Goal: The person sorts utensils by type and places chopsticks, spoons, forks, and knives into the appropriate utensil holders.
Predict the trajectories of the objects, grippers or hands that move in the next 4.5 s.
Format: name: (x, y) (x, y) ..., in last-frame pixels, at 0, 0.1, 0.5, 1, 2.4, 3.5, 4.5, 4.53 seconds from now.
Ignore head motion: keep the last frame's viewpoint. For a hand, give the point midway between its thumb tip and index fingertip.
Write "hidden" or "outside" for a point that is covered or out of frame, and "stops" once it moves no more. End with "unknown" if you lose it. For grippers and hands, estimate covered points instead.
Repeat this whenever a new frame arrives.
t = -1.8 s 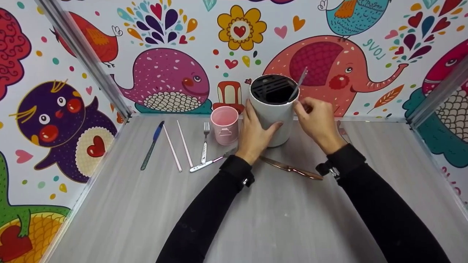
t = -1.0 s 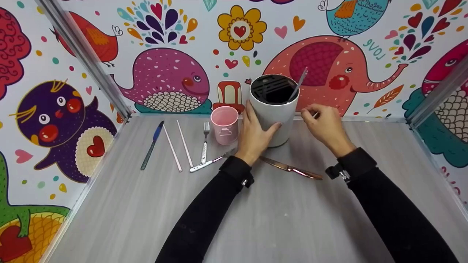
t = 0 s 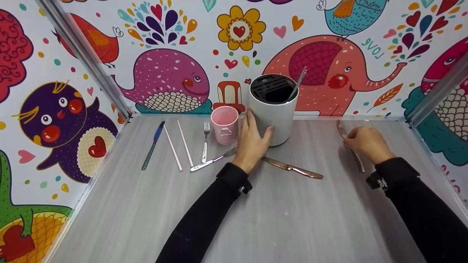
silver table knife: (351, 146) (351, 146) (351, 145) (349, 143) (351, 144) (315, 149) (251, 133) (250, 132)
left hand: (259, 121) (259, 123) (259, 128) (226, 122) (223, 124) stops
right hand: (345, 145) (348, 150) (353, 153) (352, 152) (350, 151) (316, 156) (251, 139) (249, 138)

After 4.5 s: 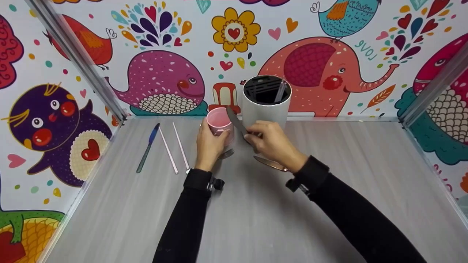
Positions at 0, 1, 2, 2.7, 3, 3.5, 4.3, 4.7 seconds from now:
silver table knife: (246, 134) (230, 111) (212, 121) (209, 111) stops
copper table knife: (276, 166) (276, 166) (276, 166) (276, 166) (276, 166) (276, 166) (286, 166) (283, 164)
right hand: (244, 139) (228, 115) (218, 130) (223, 134) (239, 145) (282, 168) (287, 174) (282, 170)

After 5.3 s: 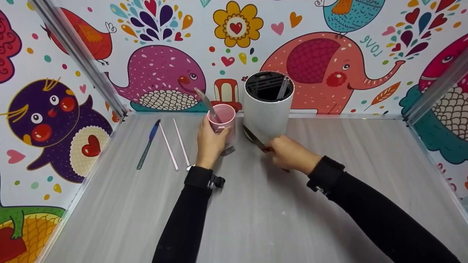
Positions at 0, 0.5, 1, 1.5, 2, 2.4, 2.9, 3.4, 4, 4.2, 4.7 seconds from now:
copper table knife: (266, 149) (248, 134) (236, 109) (234, 103) (230, 106) (226, 108) (223, 104) stops
right hand: (268, 157) (248, 141) (234, 118) (232, 110) (228, 117) (227, 118) (231, 122) (243, 124) (291, 103) (293, 102) (281, 112)

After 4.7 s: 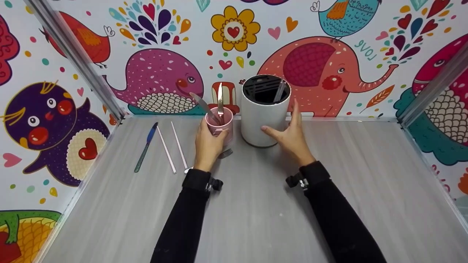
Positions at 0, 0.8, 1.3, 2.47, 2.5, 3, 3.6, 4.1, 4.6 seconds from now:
white-handled fork: (224, 154) (224, 154) (224, 154) (214, 159) (214, 159) (216, 159) (233, 127) (250, 93) (251, 88)
left hand: (217, 125) (218, 125) (218, 125) (210, 157) (210, 159) (213, 164) (239, 133) (249, 95) (255, 91)

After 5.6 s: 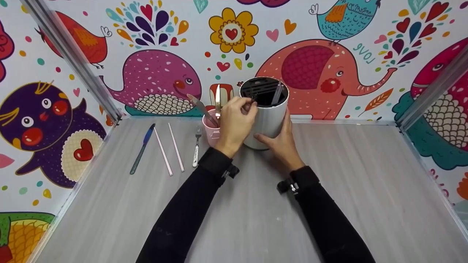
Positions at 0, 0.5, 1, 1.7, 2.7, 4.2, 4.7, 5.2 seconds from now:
white-handled fork: (197, 147) (197, 147) (197, 147) (197, 147) (196, 146) (198, 153) (220, 132) (242, 101)
left hand: (254, 106) (249, 111) (240, 122) (192, 133) (195, 150) (200, 155) (222, 129) (244, 105)

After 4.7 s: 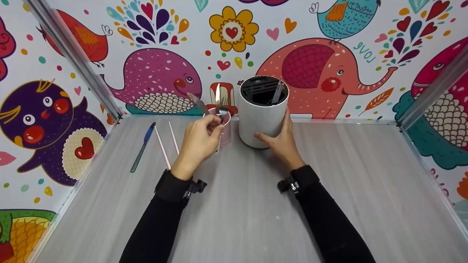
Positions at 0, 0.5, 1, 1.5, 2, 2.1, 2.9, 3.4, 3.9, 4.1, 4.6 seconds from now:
white-handled fork: (220, 130) (242, 99) (249, 91) (253, 99) (254, 98) (254, 98) (263, 95) (268, 93) stops
left hand: (222, 128) (244, 103) (254, 96) (257, 103) (256, 107) (257, 107) (254, 106) (243, 122) (204, 127) (186, 131) (174, 146)

